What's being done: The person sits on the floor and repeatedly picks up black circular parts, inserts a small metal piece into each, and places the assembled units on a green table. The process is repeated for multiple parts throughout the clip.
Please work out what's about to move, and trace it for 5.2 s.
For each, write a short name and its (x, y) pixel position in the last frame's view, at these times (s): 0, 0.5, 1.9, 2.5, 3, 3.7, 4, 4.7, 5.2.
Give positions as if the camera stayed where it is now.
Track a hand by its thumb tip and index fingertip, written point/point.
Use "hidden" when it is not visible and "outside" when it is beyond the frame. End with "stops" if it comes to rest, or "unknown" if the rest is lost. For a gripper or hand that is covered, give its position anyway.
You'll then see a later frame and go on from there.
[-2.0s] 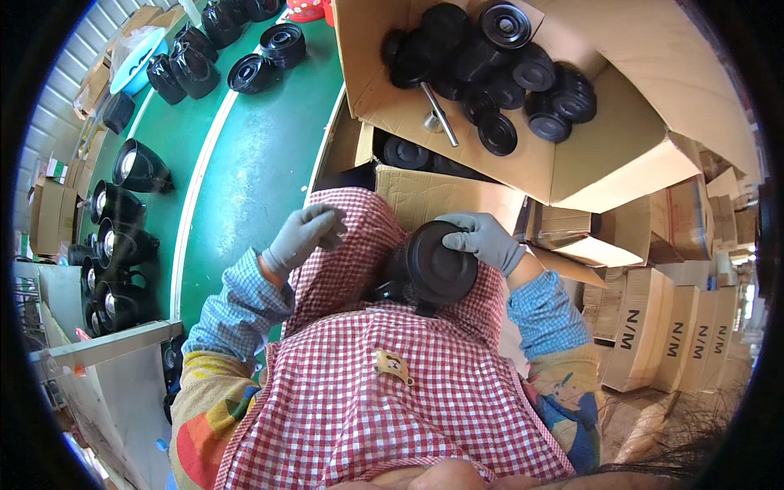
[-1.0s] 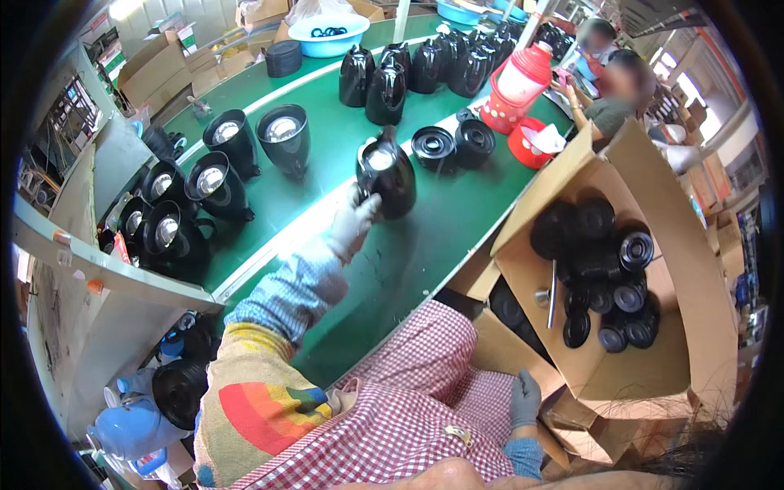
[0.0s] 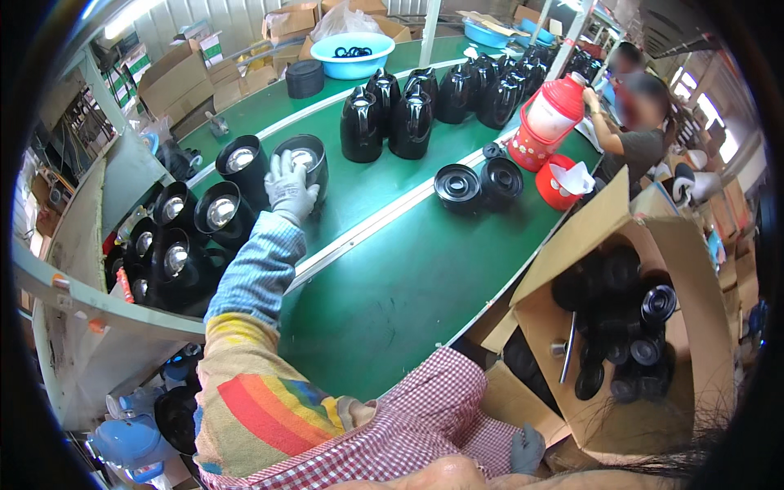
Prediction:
glossy black thermos jug: (303, 171) (460, 331) (507, 470) (492, 477) (487, 473) (496, 476) (485, 468) stops
round black plastic base cap: hidden hidden (555, 432) (499, 460) (493, 460) (501, 462) (493, 454) (490, 456) (486, 452)
left hand: (312, 189)/(302, 165) (415, 351)/(424, 337) (536, 441)/(571, 435) (512, 447)/(505, 450) (504, 453)/(501, 453) (494, 482)/(514, 458) (496, 448)/(497, 447) (490, 451)/(493, 452) (489, 452)/(493, 455)
right hand: (515, 436)/(525, 427) (539, 438)/(554, 419) (568, 445)/(568, 430) (522, 474)/(504, 462) (507, 463)/(503, 465) (540, 454)/(533, 426) (559, 473)/(586, 432) (488, 428)/(504, 402) (494, 419)/(513, 392)

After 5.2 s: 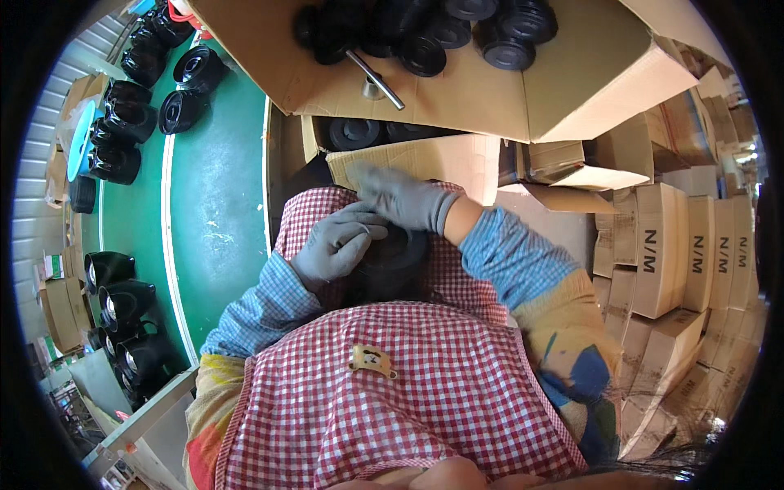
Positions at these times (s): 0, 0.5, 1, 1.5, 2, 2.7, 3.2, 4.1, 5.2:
left hand: (364, 244)/(379, 240) (406, 220)/(424, 208) (364, 186)/(380, 183) (339, 207)/(351, 192) (397, 192)/(395, 187) (426, 197)/(423, 189) (413, 203)/(422, 194) (403, 220)/(421, 212) (413, 206)/(411, 195)
right hand: (356, 207)/(350, 169) (388, 281)/(348, 239) (430, 265)/(424, 182) (476, 211)/(446, 156) (364, 295)/(333, 240) (347, 312)/(306, 274) (403, 270)/(364, 222) (395, 283)/(351, 258) (380, 263)/(353, 216)

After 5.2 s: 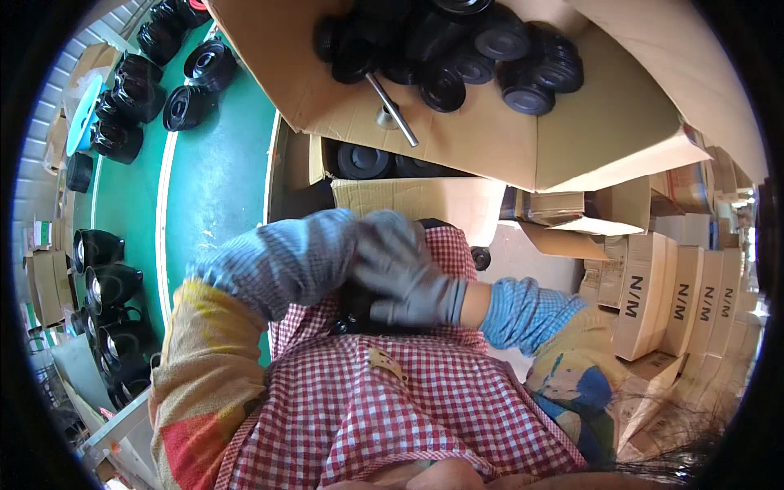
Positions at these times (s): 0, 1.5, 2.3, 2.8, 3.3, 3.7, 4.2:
glossy black thermos jug: (382, 288) (387, 288) (387, 288) (387, 288) (387, 288) (383, 278) (336, 293)
metal T-handle socket wrench: (390, 110) (395, 117) (401, 274) (397, 266) (404, 239) (412, 105) (414, 117)
left hand: (413, 244)/(412, 232) (303, 222)/(306, 196) (369, 259)/(380, 243) (387, 243)/(376, 243) (380, 201)/(380, 185) (349, 322)/(340, 301) (289, 292)/(275, 253)
right hand: (378, 304)/(356, 255) (409, 133)/(409, 118) (448, 287)/(434, 260) (416, 282)/(427, 268) (421, 250)/(430, 243) (402, 125)/(417, 115) (376, 291)/(357, 233)

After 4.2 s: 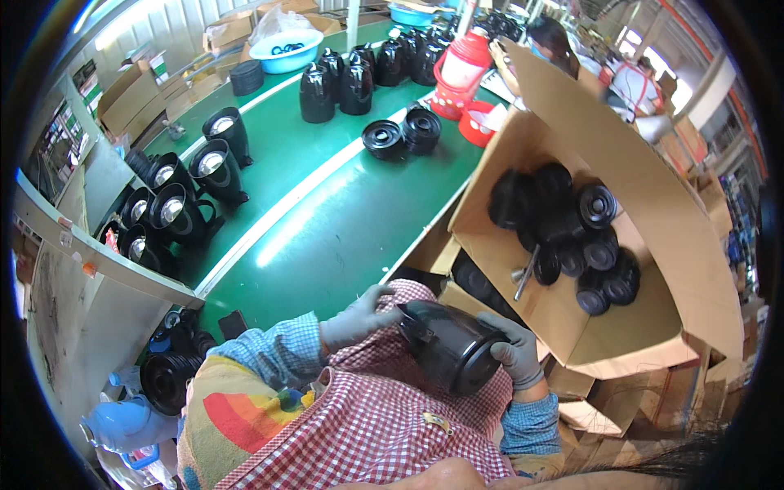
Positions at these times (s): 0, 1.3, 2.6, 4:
glossy black thermos jug: (448, 347) (331, 107) stops
glossy black thermos jug: (229, 136) (229, 136) (456, 375) (452, 368)
left hand: (401, 328)/(405, 296) (310, 115)/(294, 104) (421, 361)/(435, 362) (448, 308)/(458, 301)
right hand: (492, 355)/(480, 320) (472, 338)/(472, 330) (489, 361)/(490, 338) (524, 283)/(535, 274)

